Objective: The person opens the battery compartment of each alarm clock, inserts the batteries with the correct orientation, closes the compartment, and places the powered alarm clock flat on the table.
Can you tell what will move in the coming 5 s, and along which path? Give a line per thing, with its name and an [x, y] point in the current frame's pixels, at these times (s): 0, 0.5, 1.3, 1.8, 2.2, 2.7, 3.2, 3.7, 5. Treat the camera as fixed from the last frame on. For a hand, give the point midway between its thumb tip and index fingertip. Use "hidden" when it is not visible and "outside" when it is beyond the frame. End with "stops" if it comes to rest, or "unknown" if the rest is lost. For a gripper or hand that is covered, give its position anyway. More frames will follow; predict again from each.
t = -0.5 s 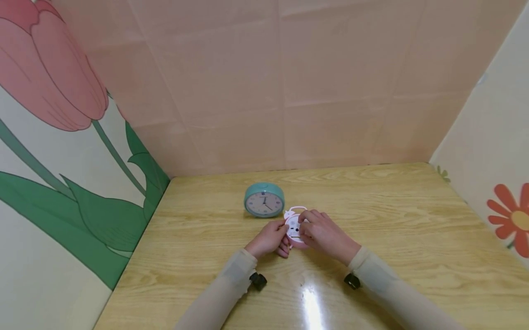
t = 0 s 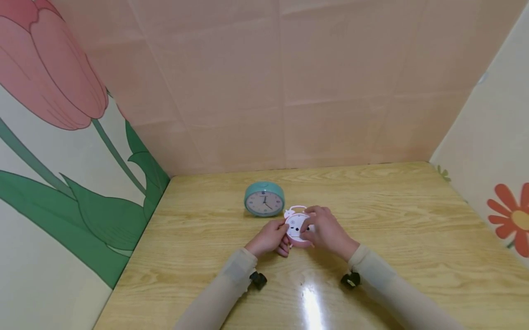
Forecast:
right hand: [310, 232] [316, 222] [315, 228] [324, 220] [318, 220] [316, 219] [317, 223] [315, 223] [322, 216]

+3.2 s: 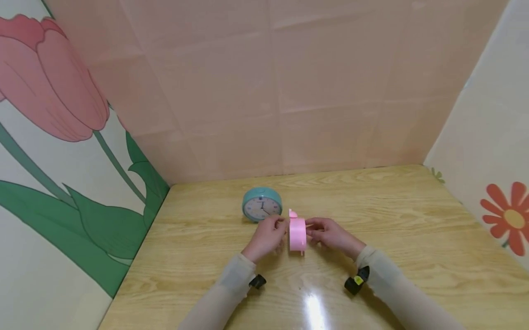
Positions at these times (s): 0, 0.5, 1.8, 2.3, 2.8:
pink twin-bell alarm clock: [298, 233] [296, 231] [298, 228] [300, 221] [304, 208]
left hand: [299, 221] [306, 226] [298, 227] [295, 228] [292, 230]
right hand: [315, 227] [312, 227] [319, 220] [319, 220] [323, 205]

